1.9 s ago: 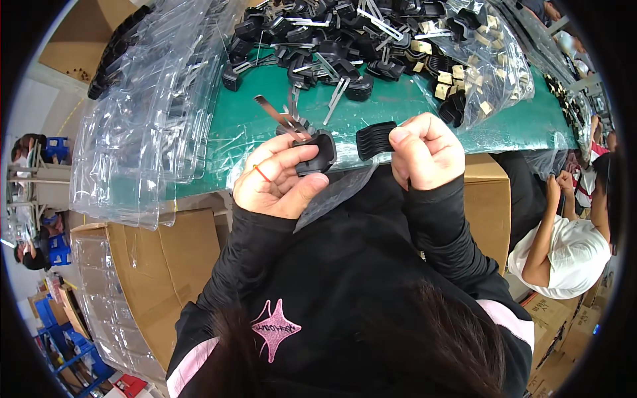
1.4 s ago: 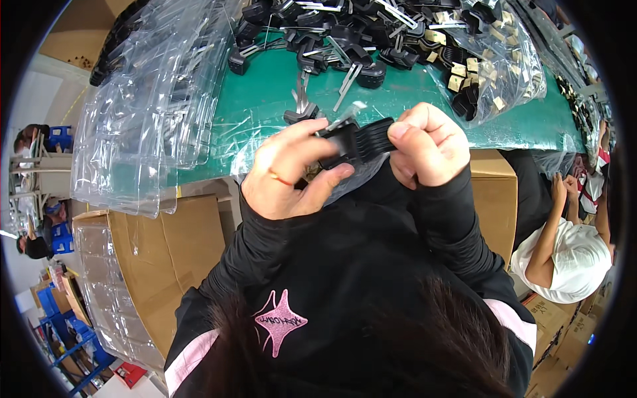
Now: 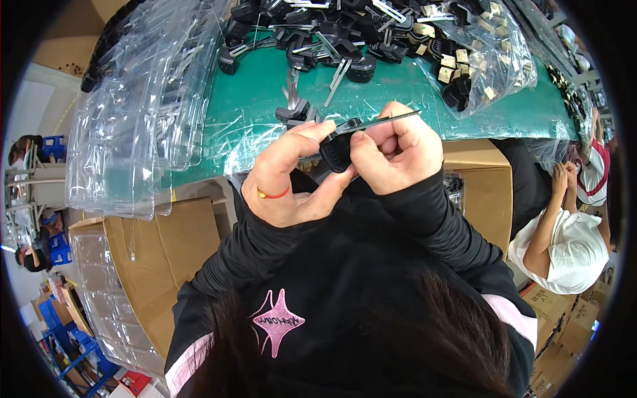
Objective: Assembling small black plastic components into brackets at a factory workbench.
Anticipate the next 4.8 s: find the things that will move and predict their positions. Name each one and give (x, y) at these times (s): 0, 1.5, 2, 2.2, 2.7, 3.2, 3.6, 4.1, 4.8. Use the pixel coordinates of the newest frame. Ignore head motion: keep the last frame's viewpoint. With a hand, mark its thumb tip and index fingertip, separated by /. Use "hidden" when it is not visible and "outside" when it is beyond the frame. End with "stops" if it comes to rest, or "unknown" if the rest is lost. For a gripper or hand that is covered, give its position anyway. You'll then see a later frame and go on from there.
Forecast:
black corner bracket with metal prongs: (339, 146) (318, 104) (337, 99) (340, 87) (344, 110) (316, 201) (281, 87) hidden hidden
black ribbed rubber pad: (341, 152) (320, 108) (341, 95) (343, 84) hidden hidden hidden hidden hidden
nested stack of black brackets: (298, 113) (298, 113) (298, 113) (298, 113) (298, 113) (298, 113) (298, 113) (253, 123) (341, 99)
left hand: (348, 173)/(302, 140) (324, 109)/(326, 95) (344, 102)/(335, 84) (346, 86)/(350, 81) (349, 120)/(348, 109) (325, 192)/(338, 199) (322, 149)/(234, 88) (258, 149)/(232, 96) (331, 126)/(329, 82)
right hand: (358, 141)/(374, 147) (343, 111)/(329, 83) (358, 94)/(339, 81) (356, 94)/(351, 74) (356, 111)/(365, 106) (341, 214)/(327, 188) (306, 87)/(287, 78) (291, 129)/(270, 110) (364, 108)/(353, 92)

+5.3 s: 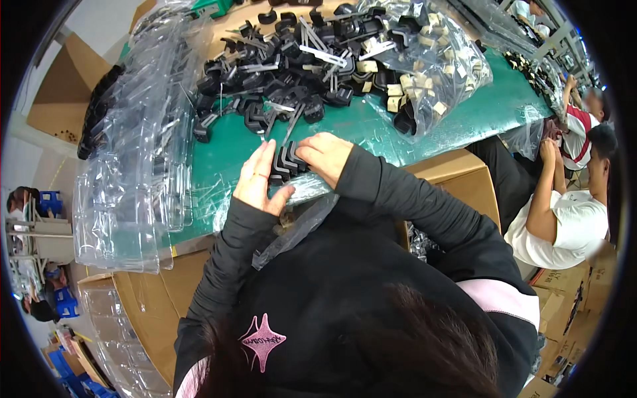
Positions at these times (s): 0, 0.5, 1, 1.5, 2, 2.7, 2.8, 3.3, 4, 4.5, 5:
left hand: (288, 191)/(271, 144) (222, 299)/(229, 290) outside (211, 325)/(228, 295) unknown
right hand: (319, 165)/(302, 151) (452, 197)/(447, 201) (462, 388)/outside unknown

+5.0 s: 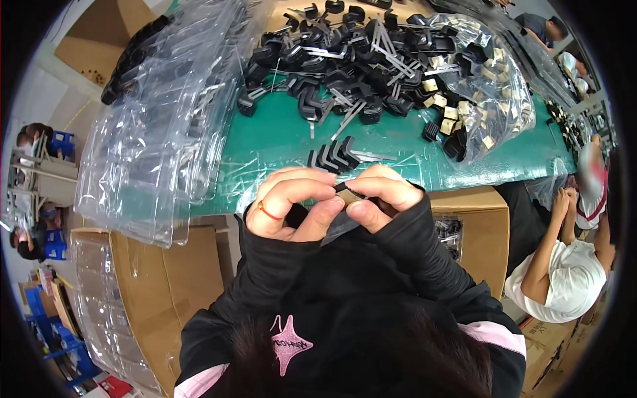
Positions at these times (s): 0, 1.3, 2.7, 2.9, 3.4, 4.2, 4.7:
black ribbed rubber pad: (350, 195) (430, 184) (388, 184) (358, 194) (355, 199) (356, 200) (352, 205)
left hand: (339, 201)/(326, 189) (295, 223)/(307, 208) (357, 218)/(314, 177) (363, 221)/(316, 177) (365, 225)/(316, 178) (366, 225)/(318, 181) (370, 222)/(315, 186)
right hand: (346, 212)/(342, 187) (434, 188)/(424, 163) (402, 175)/(408, 178) (374, 184)/(385, 183) (371, 188)/(382, 187) (373, 188)/(384, 187) (371, 192)/(385, 195)

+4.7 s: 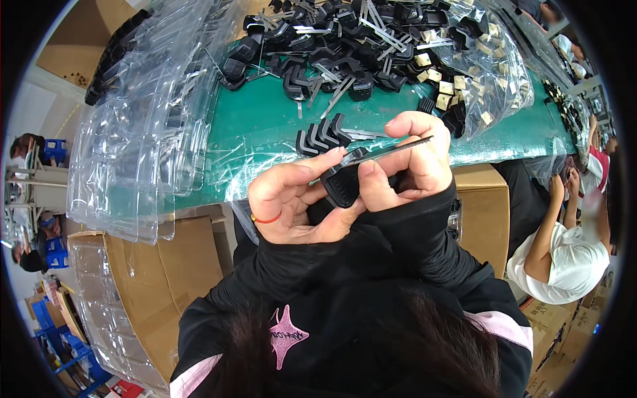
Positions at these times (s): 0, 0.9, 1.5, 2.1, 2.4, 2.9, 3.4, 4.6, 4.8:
black ribbed rubber pad: (345, 186) (332, 180) (357, 153) (331, 167) (332, 169) (331, 175) (308, 145) (328, 171) (323, 161)
black corner bracket with metal prongs: (341, 180) (331, 173) (317, 159) (324, 163) (325, 165) (328, 170) (308, 142) (324, 169) (318, 159)
left hand: (366, 204)/(303, 167) (346, 192)/(298, 163) (335, 181)/(263, 146) (348, 188)/(276, 150) (348, 191)/(277, 153) (356, 194)/(284, 166) (325, 170)/(259, 135) (333, 170)/(329, 151) (328, 161)/(327, 151)
right hand: (366, 171)/(382, 174) (348, 173)/(363, 169) (374, 141)/(385, 145) (350, 156)/(366, 149) (350, 158)/(366, 150) (350, 160)/(365, 156) (366, 164)/(358, 136) (340, 172)/(353, 165) (337, 168)/(342, 146)

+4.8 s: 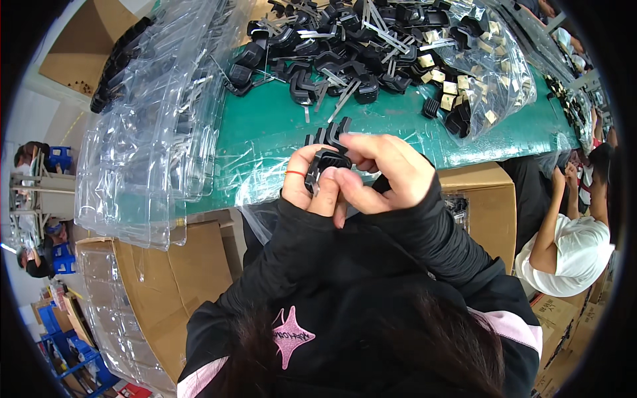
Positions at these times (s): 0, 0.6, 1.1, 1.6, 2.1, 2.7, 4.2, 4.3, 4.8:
nested stack of black brackets: (328, 135) (328, 135) (328, 135) (328, 135) (340, 149) (59, 115) hidden hidden hidden
black ribbed rubber pad: (331, 164) (336, 164) (348, 167) hidden hidden hidden hidden hidden hidden
black corner bracket with metal prongs: (326, 162) (333, 161) (346, 163) (354, 234) (326, 153) hidden hidden hidden hidden
black ribbed rubber pad: (430, 107) (430, 107) (430, 107) (430, 107) (430, 107) (430, 107) (430, 107) (430, 107) (415, 128)
left hand: (336, 165)/(335, 154) (332, 164)/(337, 150) (341, 170)/(350, 153) (353, 233)/(365, 203) (329, 170)/(318, 130) (65, 152)/(57, 105) (299, 232)/(309, 182) (299, 216)/(304, 163) (303, 214)/(305, 164)
right hand: (345, 171)/(350, 149) (342, 172)/(337, 153) (357, 181)/(347, 156) (379, 240)/(370, 233) (366, 163)/(362, 140) (84, 108)/(61, 99) (488, 227)/(491, 218) (480, 221)/(481, 211) (429, 112)/(429, 108)

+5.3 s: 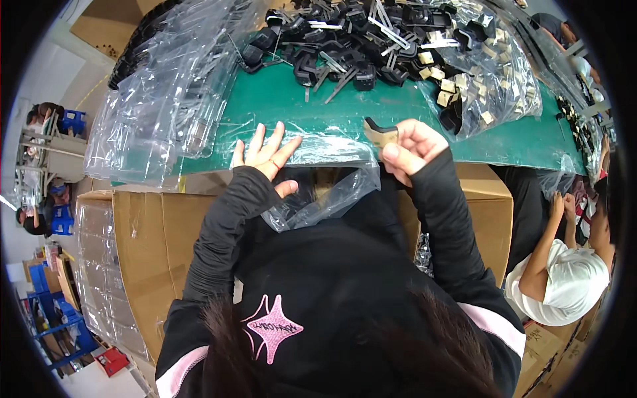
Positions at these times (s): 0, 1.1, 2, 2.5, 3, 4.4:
black ribbed rubber pad: (380, 134) (358, 180) (337, 144) (327, 150) (388, 137) (386, 129)
left hand: (293, 185)/(296, 138) (350, 189)/(342, 180) (331, 156)/(323, 143) (320, 158)/(312, 150) (302, 201)/(306, 185) (282, 99)/(277, 102)
right hand: (385, 146)/(390, 139) (363, 195)/(360, 174) (345, 160)/(340, 138) (333, 164)/(329, 144) (400, 125)/(395, 136) (398, 126)/(402, 127)

